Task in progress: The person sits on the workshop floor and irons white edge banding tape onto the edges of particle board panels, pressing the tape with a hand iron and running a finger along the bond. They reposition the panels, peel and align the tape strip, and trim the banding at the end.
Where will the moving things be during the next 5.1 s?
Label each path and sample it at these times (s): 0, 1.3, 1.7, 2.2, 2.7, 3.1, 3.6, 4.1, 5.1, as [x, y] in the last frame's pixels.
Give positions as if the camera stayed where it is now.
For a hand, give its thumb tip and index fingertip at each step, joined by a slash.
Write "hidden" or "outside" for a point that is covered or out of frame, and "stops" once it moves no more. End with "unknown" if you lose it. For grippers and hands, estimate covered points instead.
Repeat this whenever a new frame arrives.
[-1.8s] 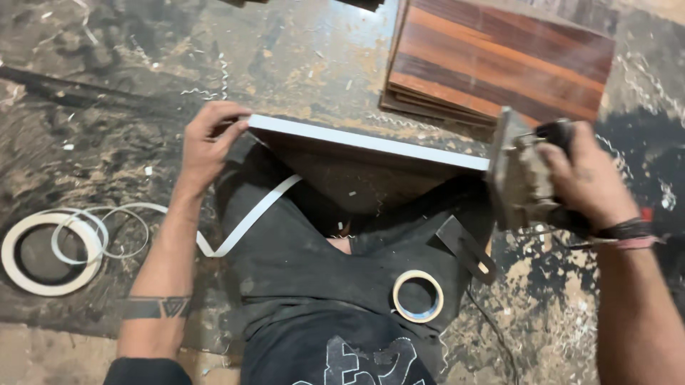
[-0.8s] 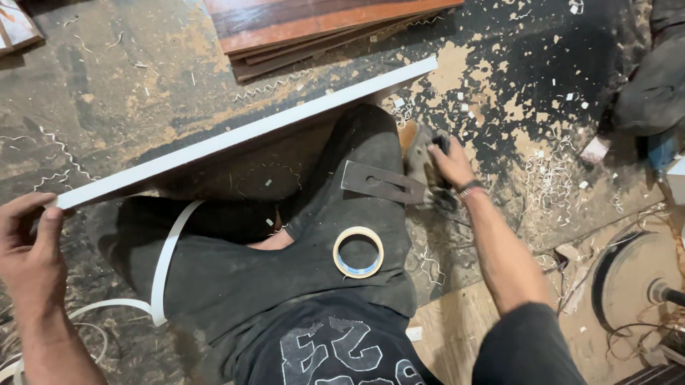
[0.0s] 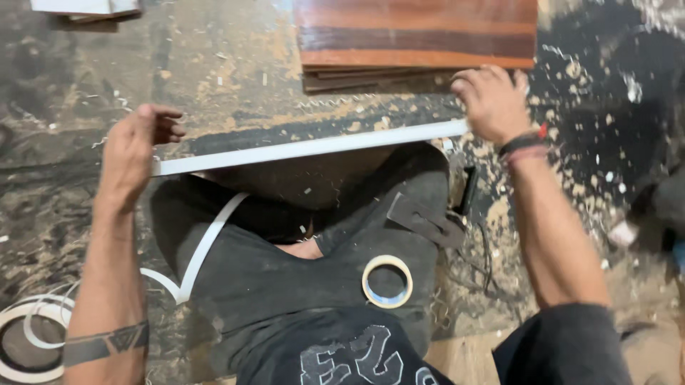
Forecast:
dark board panel with white edge: [312, 164] [336, 161] [344, 158] [324, 166] [307, 164] [319, 166] stops
left hand: [144, 104]/[178, 116] [272, 174]/[263, 125] [206, 176]/[201, 135] [196, 144]/[182, 115] [438, 104]/[409, 65] [177, 120]/[181, 108] [169, 124]/[176, 113] [169, 125]/[180, 117] [174, 130]/[185, 123]
right hand: [447, 91]/[443, 93] [478, 93]/[467, 84] [224, 188]/[211, 129] [454, 94]/[458, 58] [469, 91]/[465, 63] [416, 100]/[417, 81] [312, 119]/[312, 98] [519, 66]/[472, 79] [505, 122]/[516, 127]

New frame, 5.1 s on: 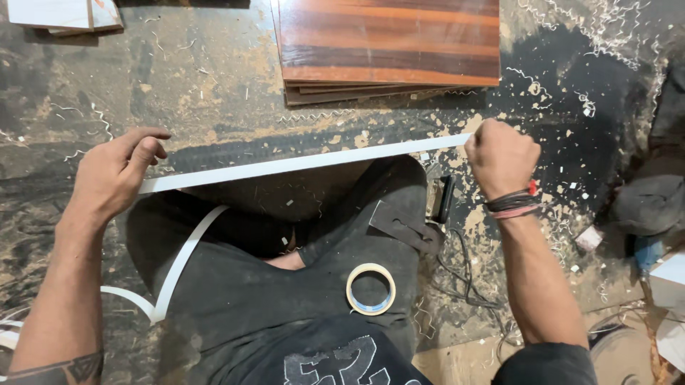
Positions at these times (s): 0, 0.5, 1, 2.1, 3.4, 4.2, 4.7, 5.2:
dark board panel with white edge: [304, 179] [300, 178] [302, 177] [285, 173] [298, 178] [300, 180] [295, 167] [311, 179]
flat slotted metal plane blade: [406, 227] [406, 227] [406, 227] [408, 229] [252, 133] [309, 108] [419, 105] [419, 106]
left hand: [155, 139]/[166, 134] [161, 140]/[166, 132] [174, 148]/[175, 143] [383, 235]/[365, 219] [281, 151]/[307, 150] [356, 142]/[361, 142] [463, 129]/[464, 130] [350, 109]/[366, 91]
right hand: [476, 134]/[487, 138] [483, 133]/[485, 141] [399, 98]/[407, 99] [458, 110]/[446, 111] [465, 120]/[445, 128] [463, 119]/[443, 128] [490, 125]/[458, 106] [462, 124]/[470, 111]

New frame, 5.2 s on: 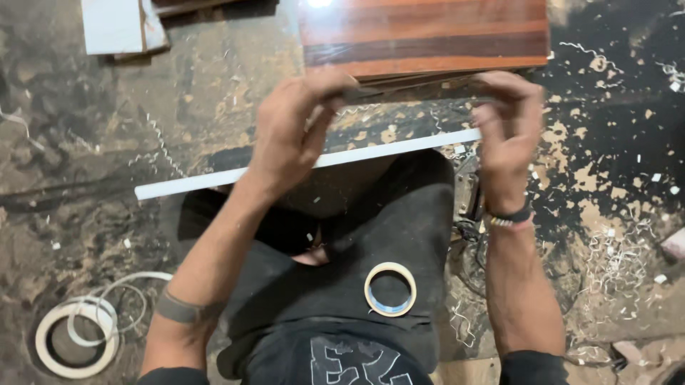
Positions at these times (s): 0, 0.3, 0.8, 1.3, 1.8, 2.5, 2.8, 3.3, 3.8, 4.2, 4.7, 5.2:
dark board panel with white edge: [319, 175] [293, 182] [295, 181] [284, 183] [271, 176] [266, 174] [271, 171] [280, 175] [275, 179] [274, 180] [276, 183] [272, 188]
flat slotted metal plane blade: [391, 91] [382, 125] [415, 103] [396, 98] [410, 94] [393, 93] [394, 85] [407, 97] [396, 95] [390, 99] [311, 105] [213, 118]
left hand: [344, 101]/[354, 82] [290, 145]/[275, 112] [179, 183]/[154, 167] [180, 180]/[162, 165] [173, 175]/[157, 160] [172, 171]/[160, 157] [171, 169]/[161, 156] [170, 174]/[161, 161] [169, 175]/[161, 163] [168, 177]/[159, 165] [177, 176]/[162, 163] [197, 183]/[150, 160]
right hand: [481, 110]/[491, 95] [362, 128]/[368, 102] [385, 141]/[364, 140] [361, 142]/[354, 140] [373, 135]/[365, 133] [349, 134]/[340, 136] [347, 128]/[343, 132] [351, 135]/[337, 135] [352, 137]/[335, 139] [344, 142]/[329, 140] [272, 151]/[265, 150] [167, 161]/[158, 162]

